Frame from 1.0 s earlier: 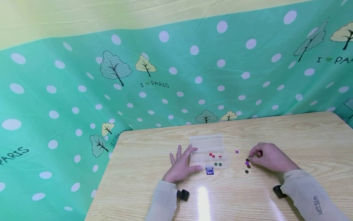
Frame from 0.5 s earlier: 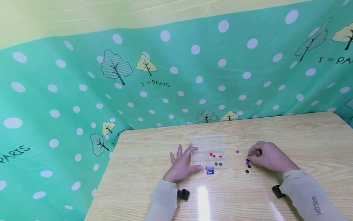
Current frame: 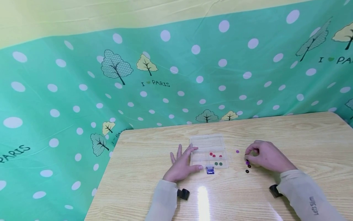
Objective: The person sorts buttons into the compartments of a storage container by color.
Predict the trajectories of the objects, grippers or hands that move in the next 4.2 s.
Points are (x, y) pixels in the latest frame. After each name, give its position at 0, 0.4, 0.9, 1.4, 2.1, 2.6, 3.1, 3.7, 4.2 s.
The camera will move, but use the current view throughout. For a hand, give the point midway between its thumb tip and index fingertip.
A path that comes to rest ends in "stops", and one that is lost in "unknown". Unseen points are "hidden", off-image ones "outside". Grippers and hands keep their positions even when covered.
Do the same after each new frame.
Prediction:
green button: (245, 155) (242, 154) (239, 154) (236, 154) (229, 155) (225, 158) (223, 159) stops
right hand: (245, 158) (242, 158) (238, 156) (235, 156) (229, 158) (224, 161) stops

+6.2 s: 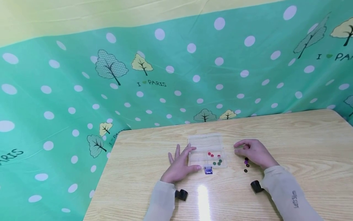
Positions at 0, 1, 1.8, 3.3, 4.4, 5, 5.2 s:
purple button: (236, 148) (236, 149) (236, 150) (235, 149) (232, 147) (225, 148) (224, 148)
right hand: (234, 150) (234, 152) (234, 153) (235, 151) (232, 149) (225, 150) (223, 150)

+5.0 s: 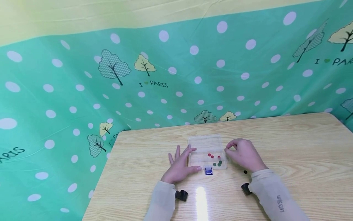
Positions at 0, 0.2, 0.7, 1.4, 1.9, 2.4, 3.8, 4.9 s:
purple button: (226, 149) (224, 149) (218, 150) (211, 153) (208, 154) (205, 154) stops
right hand: (225, 151) (223, 151) (218, 153) (211, 155) (207, 156) (205, 157) stops

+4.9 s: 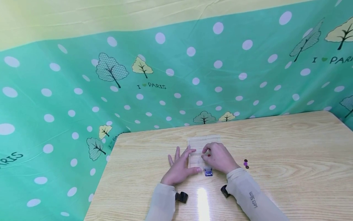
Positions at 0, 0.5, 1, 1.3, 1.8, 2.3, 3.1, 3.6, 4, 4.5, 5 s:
right hand: (201, 157) (205, 155) (214, 153) (218, 152) (227, 151) (236, 153) (244, 162) (245, 164) stops

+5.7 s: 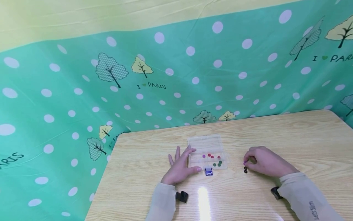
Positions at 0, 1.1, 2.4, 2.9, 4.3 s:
purple button: (244, 163) (237, 159) (224, 157) (218, 157) (206, 156)
right hand: (244, 166) (236, 161) (223, 160) (218, 160) (205, 159)

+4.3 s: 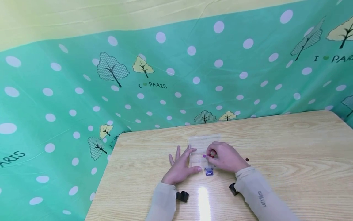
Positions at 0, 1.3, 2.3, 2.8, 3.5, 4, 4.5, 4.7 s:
purple button: (207, 156) (201, 156) stops
right hand: (206, 158) (200, 158) (199, 157) (199, 157) (205, 154) (211, 154) (218, 153) (220, 153)

